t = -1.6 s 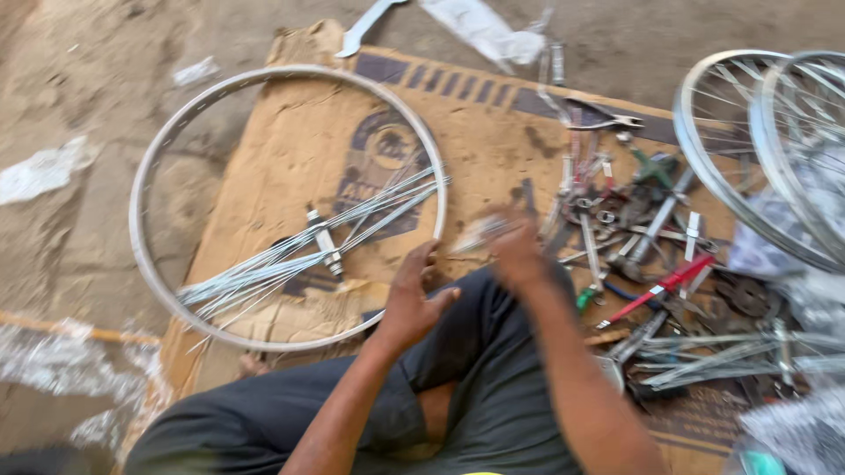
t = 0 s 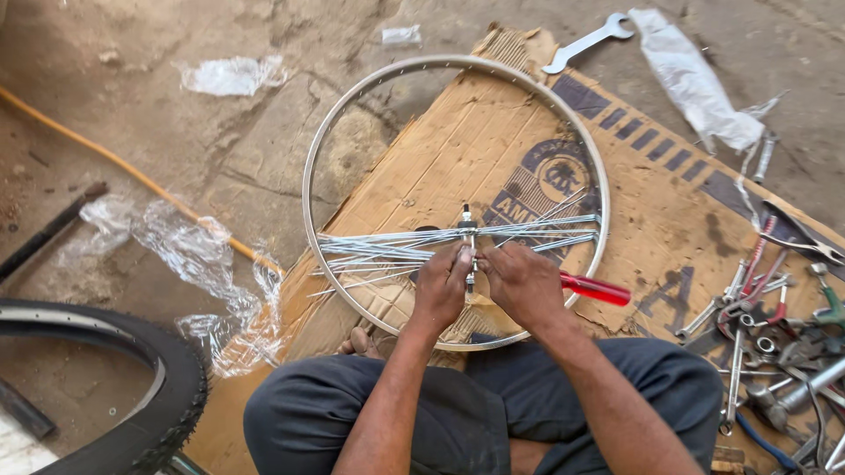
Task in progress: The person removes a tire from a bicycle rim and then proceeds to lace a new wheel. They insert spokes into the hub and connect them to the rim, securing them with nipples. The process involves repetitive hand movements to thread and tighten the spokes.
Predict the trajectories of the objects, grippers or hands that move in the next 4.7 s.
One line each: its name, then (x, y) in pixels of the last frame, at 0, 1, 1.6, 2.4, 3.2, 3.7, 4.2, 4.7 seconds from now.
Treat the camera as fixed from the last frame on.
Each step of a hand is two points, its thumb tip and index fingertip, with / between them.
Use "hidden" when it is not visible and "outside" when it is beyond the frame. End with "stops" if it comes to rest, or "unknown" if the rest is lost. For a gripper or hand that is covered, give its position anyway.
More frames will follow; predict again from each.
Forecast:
red-handled screwdriver: (588, 286) (739, 419) stops
small clear plastic packet: hidden hidden (655, 232) (654, 258) (717, 240) (720, 240) (729, 240) (526, 296)
pile of silver spoke nipples: hidden hidden hidden (650, 261) (707, 234) (701, 248) stops
left hand: (466, 254)/(468, 244) (484, 261)/(491, 256) (643, 219)/(649, 220) (632, 242)/(644, 240) (665, 247)/(657, 239) (675, 251)/(657, 239) (518, 304)/(511, 291) (530, 302)/(529, 275)
right hand: (483, 264)/(490, 260) (566, 273)/(560, 246) (665, 226)/(659, 225) (681, 250)/(677, 246) (723, 242)/(737, 234) (749, 236)/(751, 235) (764, 242)/(765, 233) (560, 279)/(549, 267)

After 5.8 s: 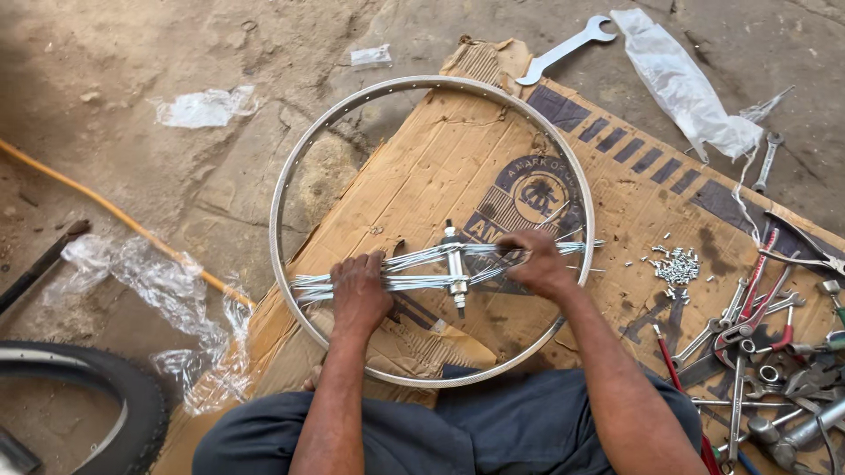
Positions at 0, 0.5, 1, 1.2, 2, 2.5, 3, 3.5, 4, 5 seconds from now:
wheel hub with spokes: (454, 267) (428, 225) (418, 219) stops
left hand: (379, 281)/(384, 254) (391, 269)/(370, 277) (392, 266)/(370, 275) (390, 266)/(371, 269) (380, 251)/(383, 238) (381, 248)/(378, 247) (424, 275)/(418, 273) (379, 245)/(391, 220) (384, 259)/(385, 255) (424, 276)/(398, 259)
right hand: (508, 266)/(498, 245) (493, 224)/(489, 205) (447, 218)/(446, 212) (466, 211)/(466, 212) (447, 300)/(440, 290) (443, 300)/(438, 291) (446, 292)/(438, 289) (429, 305)/(432, 292) (432, 303)/(433, 289) (442, 296)/(433, 292)

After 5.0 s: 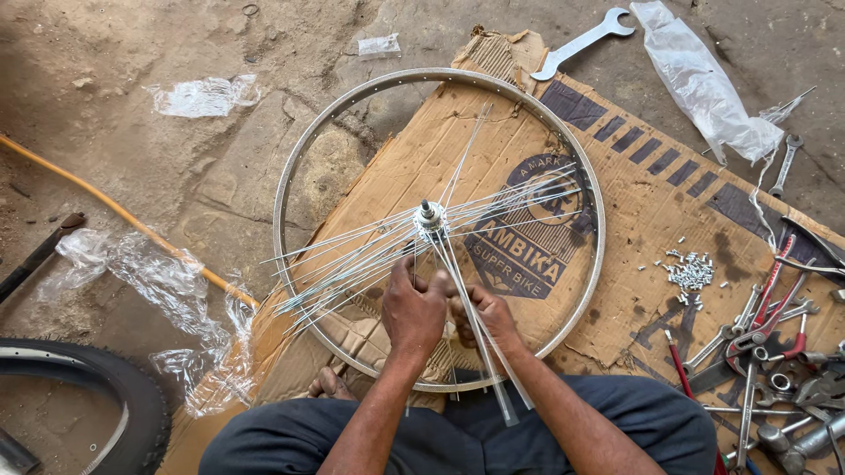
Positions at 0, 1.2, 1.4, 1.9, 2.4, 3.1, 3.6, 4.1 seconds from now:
silver bicycle rim: (440, 230) (439, 225) (439, 230) (457, 235) (428, 241) (444, 225) (440, 236) (439, 245)
left hand: (437, 277)/(411, 260) (429, 395)/(434, 375) (432, 393)/(440, 384) (440, 387)/(448, 370) (432, 322)/(452, 341) (477, 346)/(476, 344) (490, 349)/(476, 367) (492, 364)/(477, 377)
right hand: (456, 298)/(446, 294) (451, 315)/(452, 309) (450, 318)/(451, 308) (451, 275)/(455, 281) (456, 267)/(463, 276) (454, 288)/(461, 280) (491, 315)/(493, 298) (518, 341)/(516, 324)

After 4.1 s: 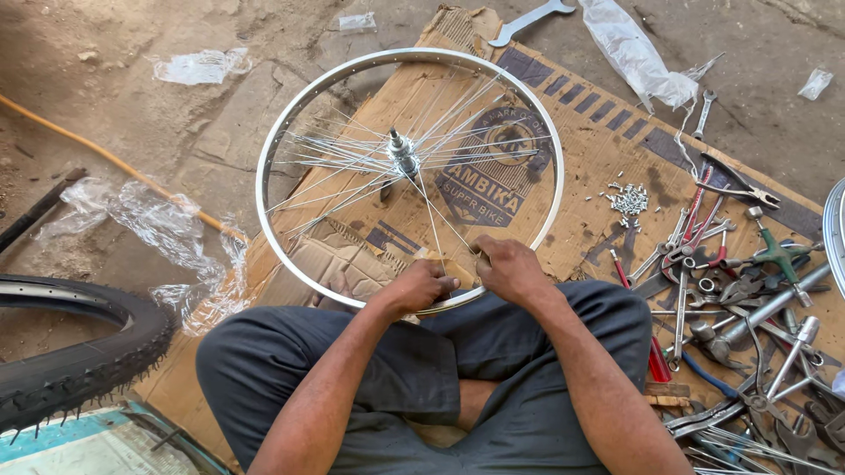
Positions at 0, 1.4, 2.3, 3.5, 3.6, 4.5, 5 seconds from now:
silver bicycle rim: (409, 181) (407, 178) (404, 157) (392, 176) (395, 166) (398, 158) (398, 159)
left hand: (457, 281)/(445, 295) (448, 280)/(440, 291) (453, 259)/(446, 259) (455, 264)/(449, 262) (455, 263)/(449, 265) (462, 256)/(452, 260) (463, 256)/(449, 260)
right hand: (479, 260)/(477, 247) (484, 255)/(482, 237) (619, 217)/(611, 209) (486, 297)/(496, 289) (486, 295)/(491, 289) (464, 300)/(468, 294) (462, 294)/(473, 288)

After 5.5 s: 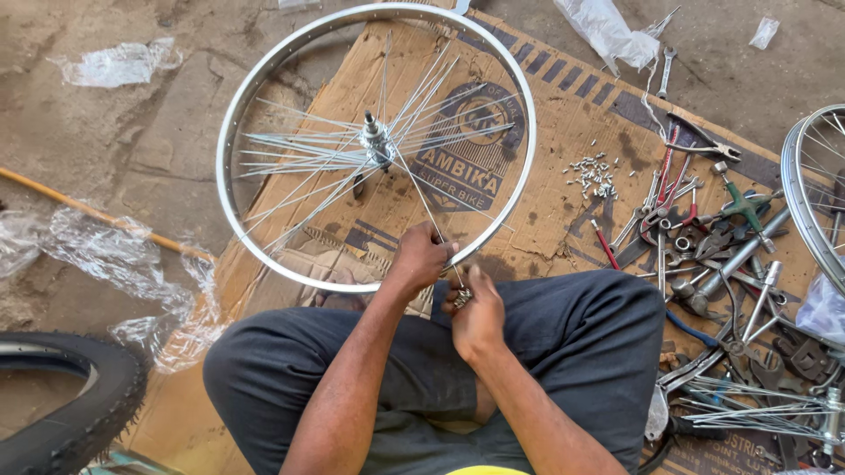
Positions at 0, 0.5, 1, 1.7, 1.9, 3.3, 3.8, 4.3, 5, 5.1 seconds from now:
silver bicycle rim: (375, 146) (377, 146) (376, 151) (351, 153) (348, 157) (354, 151) stops
handful of silver spoke nipples: (462, 298) (460, 303) (463, 302) (517, 279) (504, 285) hidden hidden hidden (482, 287) (486, 290)
left hand: (457, 245)/(441, 250) (458, 244)/(445, 251) (457, 245)/(444, 251) (454, 260)/(438, 224) (466, 268)/(451, 232) (471, 263)/(453, 241) (473, 262)/(454, 238) (472, 260)/(455, 239) (455, 259)/(454, 241) (454, 257)/(453, 243)
right hand: (479, 267)/(461, 265) (479, 268)/(457, 262) (485, 268)/(462, 260) (523, 262)/(520, 255) (515, 266)/(504, 260) (487, 265)/(489, 259) (487, 263)/(487, 259) (489, 263)/(490, 258) (495, 256)/(478, 250) (495, 254)/(479, 250)

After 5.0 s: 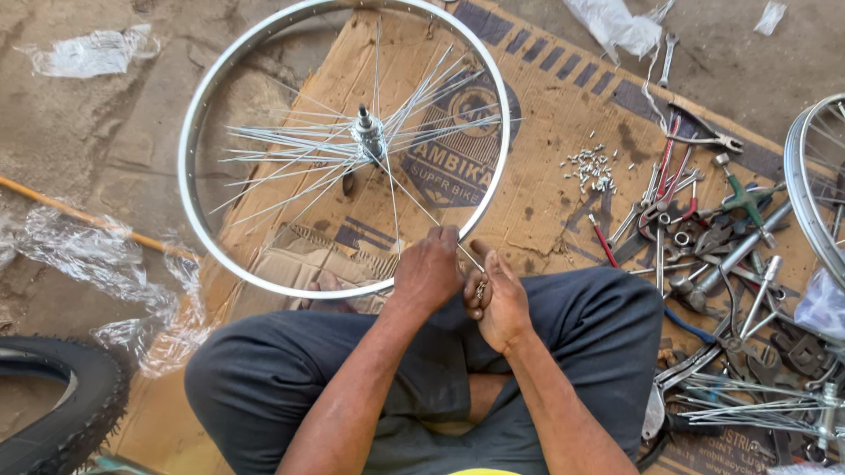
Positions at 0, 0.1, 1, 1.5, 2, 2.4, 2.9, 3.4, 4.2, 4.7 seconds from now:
silver bicycle rim: (343, 146) (345, 149) (341, 149) (350, 153) (381, 165) (365, 163) stops
wheel hub with spokes: (370, 139) (371, 141) (367, 141) (372, 146) (387, 144) (392, 150) (386, 142) stops
handful of silver spoke nipples: (481, 289) (485, 292) (481, 289) (508, 276) (542, 255) (538, 251) (523, 254) stops
left hand: (452, 260)/(451, 241) (451, 258)/(450, 243) (448, 264)/(449, 235) (474, 293)/(451, 247) (450, 307)/(440, 301) (468, 248)/(452, 246) (424, 164)/(424, 151) (402, 142)/(404, 141) (395, 143)/(401, 141) (403, 139)/(407, 137)
right hand: (494, 257)/(476, 250) (494, 255)/(477, 249) (488, 258)/(469, 251) (514, 258)/(511, 249) (557, 233)/(550, 227) (555, 228)/(549, 224) (533, 227)/(529, 229) stops

